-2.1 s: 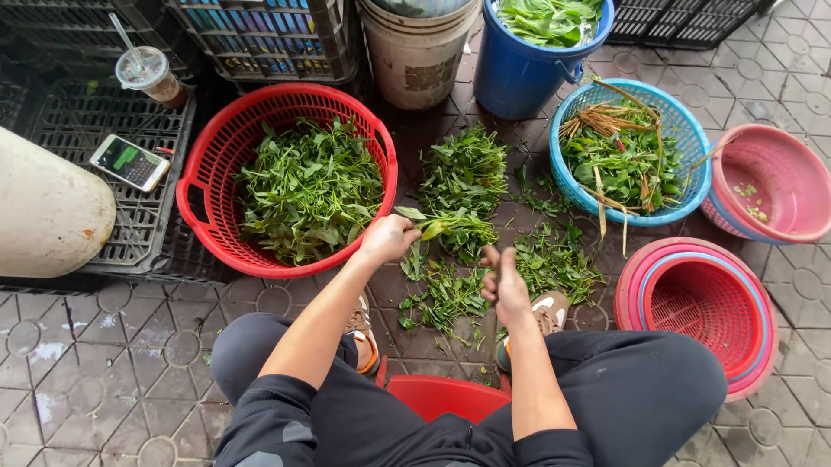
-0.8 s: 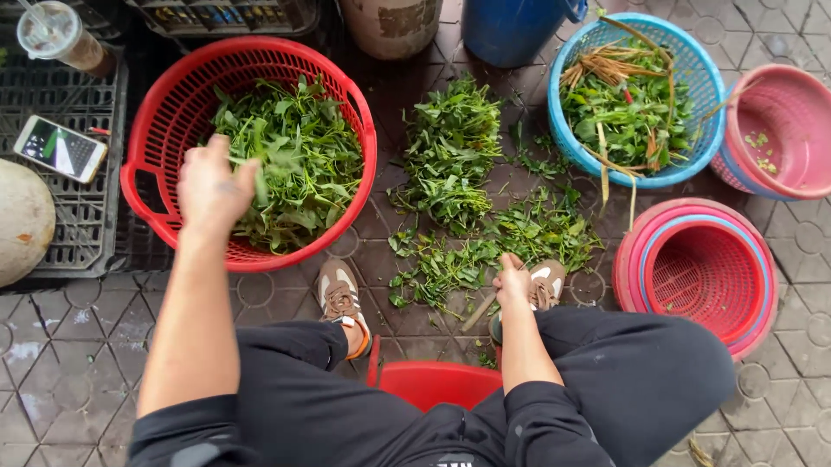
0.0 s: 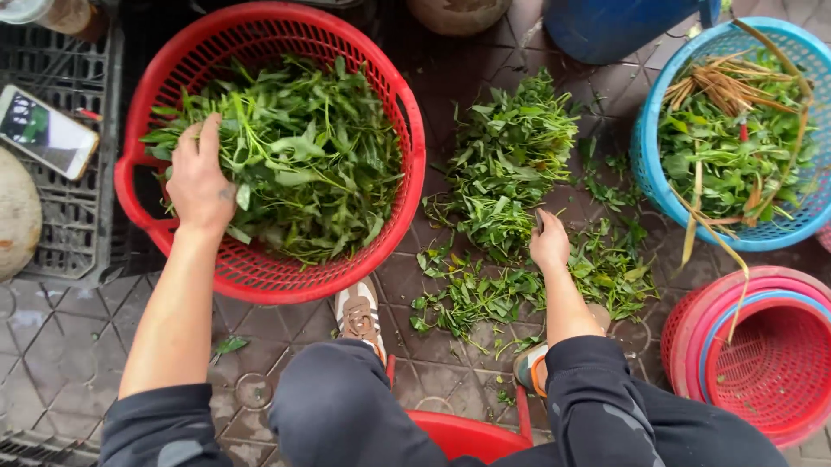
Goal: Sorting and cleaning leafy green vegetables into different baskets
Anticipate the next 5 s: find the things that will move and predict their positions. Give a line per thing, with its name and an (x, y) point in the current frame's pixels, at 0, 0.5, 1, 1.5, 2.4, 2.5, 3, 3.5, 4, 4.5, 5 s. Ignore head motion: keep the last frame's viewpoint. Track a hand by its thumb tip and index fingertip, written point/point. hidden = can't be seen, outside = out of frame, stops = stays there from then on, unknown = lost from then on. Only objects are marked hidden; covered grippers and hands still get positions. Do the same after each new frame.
knife with dark handle: (539, 223) (520, 315) (519, 312) (526, 338) (487, 381) (480, 368) (520, 302) (489, 253) (495, 330) (507, 367) (493, 336)
heap of trimmed leafy greens: (279, 158) (305, 157) (295, 162) stops
leafy green sprig: hidden hidden (487, 254) (479, 282) (486, 292) (479, 309) hidden hidden hidden hidden hidden
leafy green sprig: hidden hidden hidden hidden hidden hidden hidden (471, 246) (473, 275) (490, 253) (456, 291)
left hand: (225, 174)/(217, 114) (302, 232)/(309, 211) (440, 305)/(445, 261) (448, 273)/(449, 254) (474, 300)/(472, 295) (477, 310)/(476, 305) (425, 281)/(424, 282) (374, 303)/(360, 245) (455, 260)/(448, 258) (460, 258)/(451, 252) (420, 295)/(418, 293)
right hand: (535, 227)/(538, 214) (495, 262)/(500, 255) (506, 261)/(513, 256) (516, 285)/(517, 282) (497, 299)/(489, 279) (526, 286)/(512, 278) (495, 292)/(497, 290) (474, 254)/(488, 252) (475, 293)/(482, 290) (540, 296)/(504, 278) (575, 274)/(551, 277)

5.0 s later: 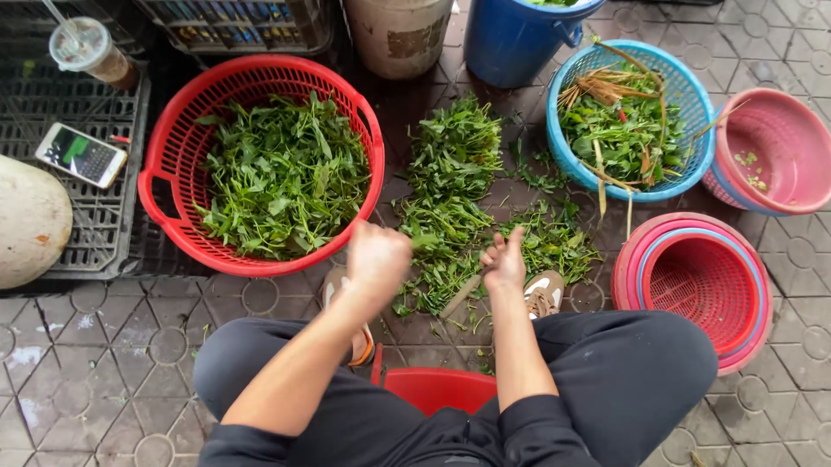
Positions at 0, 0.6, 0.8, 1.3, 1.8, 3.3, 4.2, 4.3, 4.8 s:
knife with dark handle: (464, 293) (463, 250) (459, 248) (479, 281) (466, 312) hidden (474, 303) (468, 300) (464, 302)
left hand: (394, 248)/(392, 248) (368, 265)/(366, 222) (385, 266)/(384, 221) (432, 244)/(427, 225) (439, 238)/(432, 243) (422, 231)/(415, 213) (434, 232)/(430, 231) (435, 234)/(434, 234) (442, 243)/(445, 245)
right hand: (517, 224)/(502, 236) (463, 249)/(462, 246) (456, 252)/(461, 248) (468, 233)/(465, 230) (457, 229)/(450, 225) (433, 225)/(437, 221) (497, 227)/(467, 227) (481, 228)/(458, 223) (518, 235)/(495, 236)

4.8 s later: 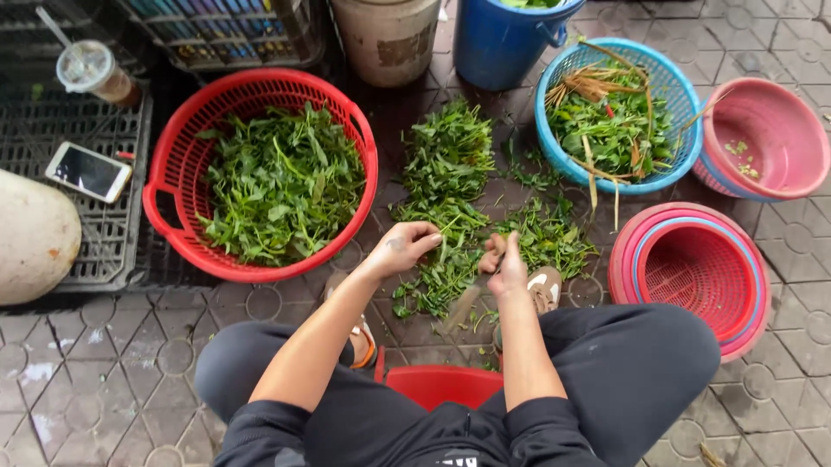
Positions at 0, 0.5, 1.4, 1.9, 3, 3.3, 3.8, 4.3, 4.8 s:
knife with dark handle: (466, 300) (468, 324) (467, 296) (477, 304) (485, 276) (473, 295) (462, 265) (486, 259) (453, 293)
leafy green sprig: (449, 231) (288, 177) hidden hidden hidden hidden hidden hidden hidden
leafy green sprig: hidden hidden (444, 245) (459, 228) (441, 261) (282, 189) hidden hidden hidden
left hand: (439, 240)/(443, 242) (287, 193)/(261, 165) (378, 245)/(378, 209) (447, 241)/(440, 226) (429, 268)/(423, 276) (296, 207)/(258, 195) (430, 340)/(438, 323) (427, 243)/(413, 229) (433, 252)/(423, 260)
right hand: (516, 231)/(493, 233) (472, 260)/(478, 256) (464, 247)/(463, 246) (488, 229)/(482, 227) (521, 219)/(513, 222) (483, 255)/(490, 261) (447, 226)/(448, 226) (469, 233)/(470, 227) (458, 234)/(457, 228)

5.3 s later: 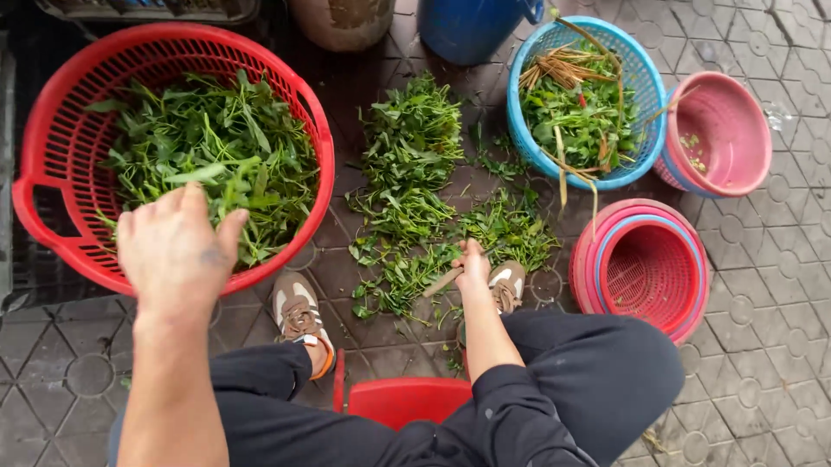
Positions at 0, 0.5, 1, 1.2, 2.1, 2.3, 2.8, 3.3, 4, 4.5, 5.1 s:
knife with dark handle: (444, 280) (439, 212) (469, 257) (469, 273) (443, 303) (435, 305) (437, 262) (433, 293) (431, 301) (451, 213) (478, 246)
leafy green sprig: hidden hidden (423, 232) (425, 243) (408, 253) (409, 259) (394, 269) (342, 235) (212, 209) hidden hidden
left hand: (243, 213)/(198, 211) (330, 287)/(320, 234) (400, 234)/(403, 234) (407, 243)/(405, 237) (393, 259)/(389, 262) (393, 260)/(397, 265) (376, 265)/(382, 268) (320, 244)/(329, 249) (192, 218)/(136, 179) (325, 304)/(324, 250) (403, 233)/(396, 225)
right hand: (467, 241)/(468, 248) (437, 221)/(446, 217) (441, 239)/(444, 232) (434, 250)/(439, 241) (471, 240)/(455, 235) (454, 241)/(431, 231) (429, 252)/(432, 250) (398, 246)/(405, 238) (451, 249)/(455, 248) (446, 213)/(452, 218) (459, 231)/(463, 229)

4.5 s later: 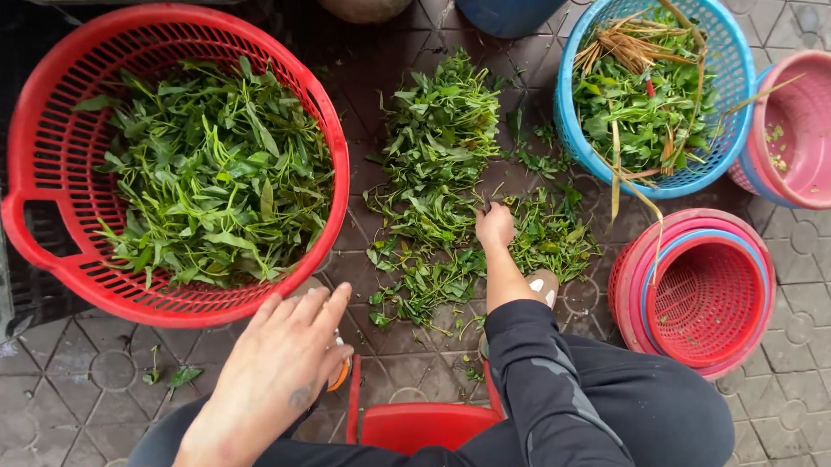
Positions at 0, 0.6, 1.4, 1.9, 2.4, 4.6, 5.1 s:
knife with dark handle: (486, 208) (521, 275) (477, 284) (474, 299) (467, 217) hidden hidden
leafy green sprig: hidden (460, 256) (441, 259) hidden hidden hidden hidden
leafy green sprig: hidden hidden hidden hidden hidden (383, 288) (407, 302)
left hand: (346, 349)/(346, 287) (436, 260)/(428, 248) (416, 268)/(409, 265) (357, 349)/(352, 286) (375, 329)/(366, 270) (379, 308)/(361, 269) (399, 325)/(384, 294)
right hand: (480, 208)/(486, 212) (500, 257)/(505, 254) (538, 223)/(511, 219) (476, 247)/(479, 246) (465, 226)/(472, 218) unknown

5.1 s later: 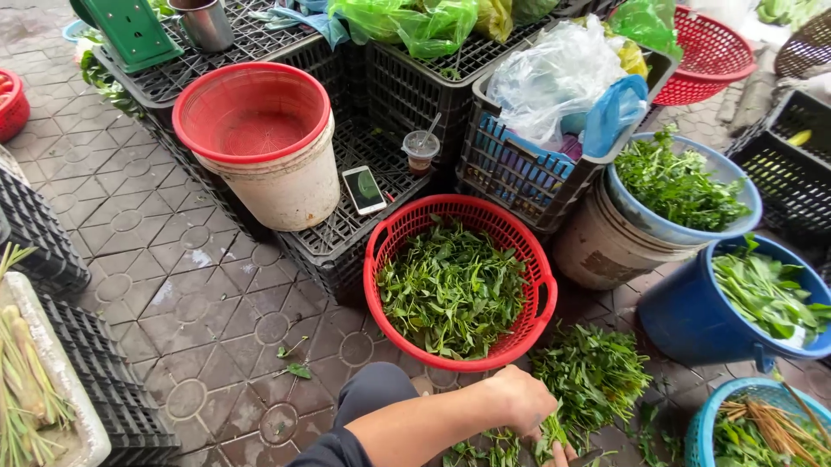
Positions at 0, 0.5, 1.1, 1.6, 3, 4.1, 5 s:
knife with dark handle: hidden (604, 464) outside outside (524, 455) outside outside
leafy green sprig: (551, 432) (562, 431) (560, 423) (574, 409) hidden hidden hidden
left hand: (538, 441)/(532, 417) (537, 434)/(528, 406) (544, 380)/(552, 379) (560, 409)/(560, 403) (520, 390)/(532, 362) (525, 440)/(521, 434) (543, 432)/(535, 438)

